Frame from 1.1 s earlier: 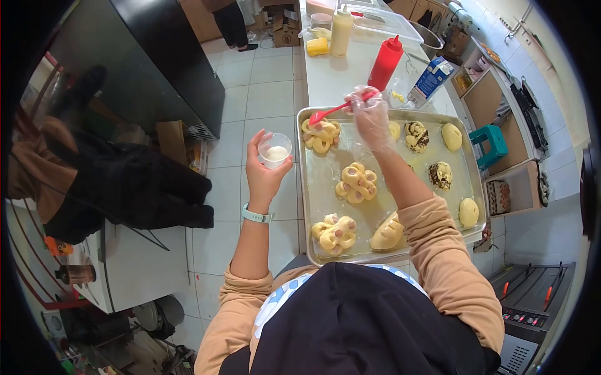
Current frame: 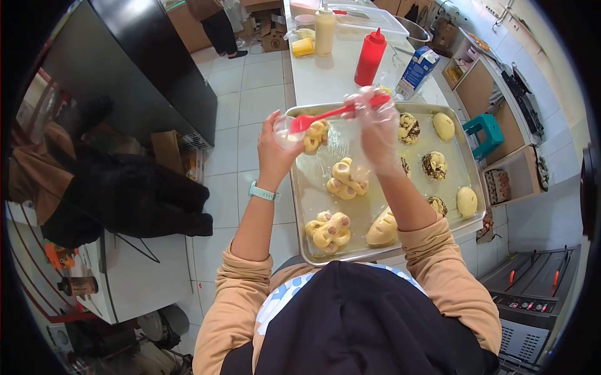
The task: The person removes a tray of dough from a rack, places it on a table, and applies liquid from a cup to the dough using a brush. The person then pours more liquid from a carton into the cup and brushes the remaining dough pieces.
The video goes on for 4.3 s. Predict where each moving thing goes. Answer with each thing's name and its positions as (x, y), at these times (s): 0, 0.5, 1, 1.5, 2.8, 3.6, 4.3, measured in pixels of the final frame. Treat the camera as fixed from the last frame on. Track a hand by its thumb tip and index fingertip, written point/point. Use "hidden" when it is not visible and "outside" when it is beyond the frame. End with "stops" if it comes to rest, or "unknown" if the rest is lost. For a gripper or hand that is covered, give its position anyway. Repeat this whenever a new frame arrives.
small clear plastic cup: (288, 132) (262, 142) (290, 130) (273, 132) (291, 135) (280, 134) (275, 135)
red pastry brush: (336, 112) (343, 124) (329, 109) (346, 108) (345, 109) (355, 115) (358, 104)
left hand: (303, 141)/(281, 111) (276, 144)/(251, 121) (306, 139)/(281, 108) (287, 138)/(262, 112) (306, 143)/(284, 112) (295, 141)/(271, 113) (290, 142)/(264, 115)
right hand: (360, 95)/(359, 93) (359, 106)/(357, 106) (347, 88)/(348, 86) (364, 89)/(362, 90) (363, 93)/(365, 90) (373, 100)/(372, 100) (379, 92)/(379, 92)

